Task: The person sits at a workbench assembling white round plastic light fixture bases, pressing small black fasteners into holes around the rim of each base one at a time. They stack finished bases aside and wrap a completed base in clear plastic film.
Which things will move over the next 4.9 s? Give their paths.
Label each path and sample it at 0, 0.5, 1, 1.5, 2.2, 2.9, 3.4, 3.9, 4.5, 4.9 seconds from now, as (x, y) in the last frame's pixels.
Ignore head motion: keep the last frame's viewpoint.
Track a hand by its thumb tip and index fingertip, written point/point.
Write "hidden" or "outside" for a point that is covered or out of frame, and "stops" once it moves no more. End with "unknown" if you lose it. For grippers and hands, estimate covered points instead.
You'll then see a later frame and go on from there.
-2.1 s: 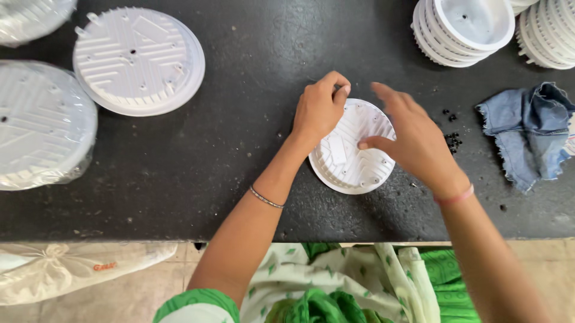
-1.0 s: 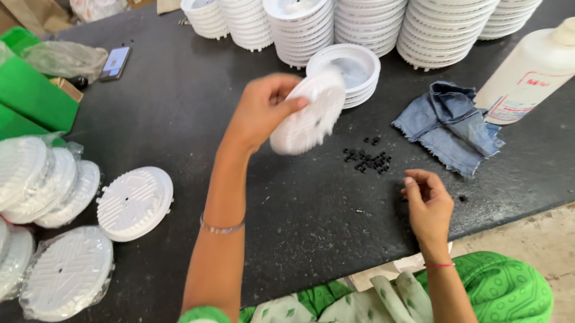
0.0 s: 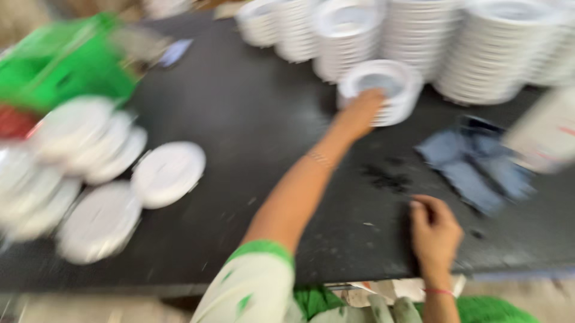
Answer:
white round plastic fixture base: (379, 84) (363, 87) (363, 87) hidden hidden hidden hidden hidden hidden hidden
white round plastic fixture base: (167, 172) (167, 172) (185, 166) (305, 199) (301, 199) (296, 201) (300, 200) stops
white round plastic fixture base: (152, 195) (152, 195) (186, 194) (292, 242) (268, 230) (254, 233) (257, 235) stops
small metal screw: (368, 224) (368, 224) (368, 224) (368, 224) (368, 224) (334, 219) (329, 236) (310, 229) (304, 226) (303, 226)
left hand: (382, 104)/(390, 90) (235, 140)/(225, 123) (155, 151)/(150, 156) (290, 174)/(283, 168) (264, 156)/(271, 156) (259, 160)/(264, 159) stops
right hand: (418, 204)/(419, 199) (425, 209)/(423, 207) (412, 214)/(411, 212) (391, 218)/(392, 215) (370, 192)/(371, 191) (307, 216)/(307, 208) (299, 222)/(301, 217) (278, 222)/(279, 217) (269, 219)/(269, 214) (268, 219)/(267, 213)

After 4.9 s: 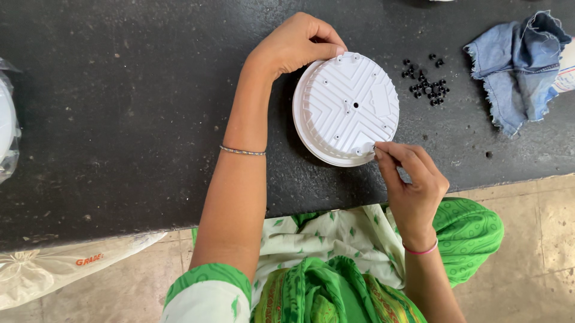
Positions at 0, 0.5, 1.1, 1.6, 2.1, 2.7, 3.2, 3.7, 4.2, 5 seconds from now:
white round plastic fixture base: (349, 108) (349, 108) (340, 114) stops
left hand: (341, 52)/(341, 51) (341, 53)/(341, 52) (320, 64)/(327, 57) stops
right hand: (380, 151)/(384, 144) (378, 154)/(384, 144) (376, 151)/(385, 147) (372, 154)/(381, 148) (378, 152)/(383, 144) (367, 164)/(368, 154) (364, 162)/(364, 152) (366, 166)/(364, 154) (365, 160)/(368, 152) (360, 162)/(365, 153)

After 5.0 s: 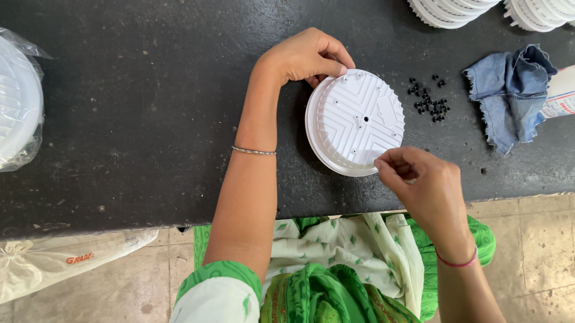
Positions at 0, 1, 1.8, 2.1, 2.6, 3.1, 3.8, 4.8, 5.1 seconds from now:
white round plastic fixture base: (323, 161) (327, 147) (328, 147) (328, 148) (328, 148) (329, 148) (328, 149) (312, 155) (319, 157)
small metal screw: (376, 162) (367, 60) (368, 62) (367, 61) (354, 63) (353, 64) (352, 64) (436, 136) (427, 139)
left hand: (345, 74)/(351, 68) (353, 63)/(359, 60) (354, 63)/(359, 61) (354, 64)/(360, 60) (353, 61)/(358, 60) (353, 62)/(358, 60) (351, 64)/(357, 62) (347, 71)/(354, 71) (355, 76)/(361, 74)
right hand: (380, 166)/(384, 159) (375, 65)/(372, 53) (375, 67)/(376, 55) (371, 65)/(374, 56) (363, 68)/(360, 56) (360, 70)/(357, 60) (361, 67)/(356, 58) (440, 138)/(443, 134) (439, 137)/(440, 131)

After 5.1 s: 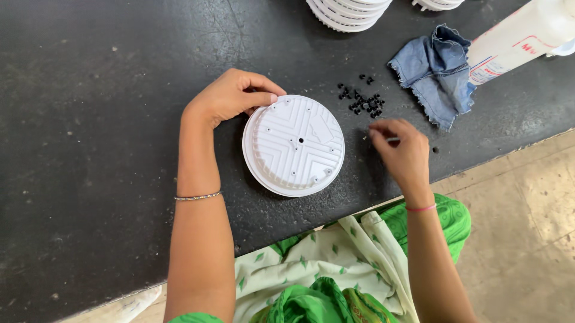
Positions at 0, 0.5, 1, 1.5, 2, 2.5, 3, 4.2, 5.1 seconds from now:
white round plastic fixture base: (296, 144) (296, 141) (295, 144) (294, 143) (289, 144) (289, 145) (285, 149) (288, 147) (285, 159)
white round plastic fixture base: (265, 183) (265, 182) (264, 184) (270, 187) (269, 187) (269, 188) (265, 191) (268, 187) (264, 196)
small black grommet: hidden hidden (358, 112) (350, 113) (295, 140) (292, 142) (289, 146) hidden (294, 149)
left hand: (275, 99)/(282, 95) (275, 97)/(282, 94) (274, 99)/(281, 95) (273, 98)/(281, 94) (271, 100)/(278, 94) (270, 100)/(277, 94) (267, 104)/(273, 98) (270, 101)/(276, 93) (266, 108)/(272, 102)
right hand: (375, 133)/(374, 126) (356, 107)/(356, 99) (363, 120)/(363, 111) (352, 117)/(355, 106) (301, 145)/(295, 132) (298, 147)/(293, 135) (297, 137)/(294, 95) (299, 142)/(273, 89) (293, 151)/(287, 78)

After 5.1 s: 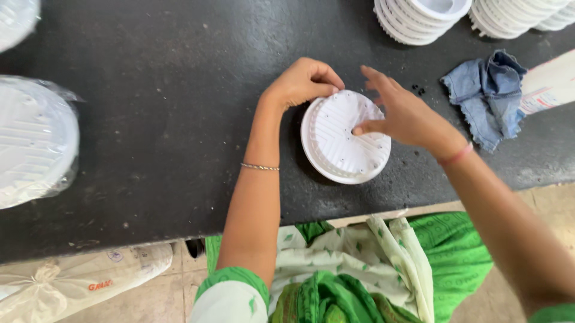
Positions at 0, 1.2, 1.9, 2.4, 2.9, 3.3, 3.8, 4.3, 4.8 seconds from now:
white round plastic fixture base: (349, 135) (358, 131) (388, 165) outside outside outside hidden hidden hidden
white round plastic fixture base: (318, 169) (346, 129) (346, 129) (346, 129) (346, 129) (346, 129) (354, 128) (359, 123) (346, 139)
small black grommet: (353, 132) (360, 129) (383, 162) outside outside hidden hidden hidden hidden
left hand: (334, 92)/(340, 88) (340, 82)/(343, 82) (340, 57)/(334, 32) (315, 34)/(310, 16) (311, 24)/(308, 10) (308, 34)/(306, 24) (320, 28)/(329, 34) (354, 48)/(364, 70) (366, 58)/(366, 70)
right hand: (355, 131)/(364, 66) (424, 160)/(420, 137) (428, 178)/(409, 172) (456, 3)/outside outside (414, 72)/(407, 53) (358, 168)/(359, 154) (396, 149)/(388, 140) (405, 160)/(405, 154)

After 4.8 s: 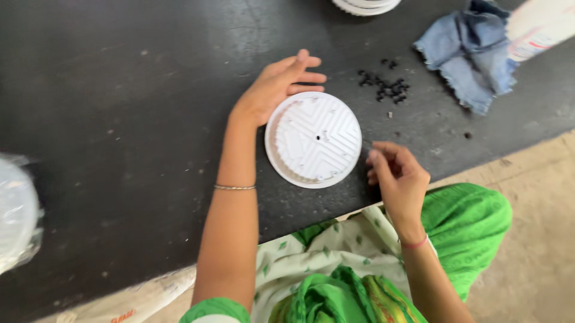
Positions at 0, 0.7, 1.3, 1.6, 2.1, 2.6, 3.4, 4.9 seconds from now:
white round plastic fixture base: (314, 139) (316, 137) (325, 135) (329, 132) (330, 130) (330, 129) (331, 128) (338, 127)
small metal screw: (390, 115) (390, 108) (394, 132) (371, 170) (360, 165) (355, 166) stops
left hand: (302, 54)/(316, 62) (314, 64)/(319, 59) (320, 66)/(327, 60) (327, 65)/(330, 69) (329, 65)/(334, 67) (328, 64)/(335, 62) (329, 64)/(337, 58) (335, 88)/(331, 58)
right hand: (376, 153)/(376, 145) (393, 112)/(398, 106) (397, 131)/(398, 130) (377, 173)/(374, 164) (359, 169)/(361, 162) (355, 170)/(356, 162) (348, 169)/(346, 162) (353, 169)/(355, 161)

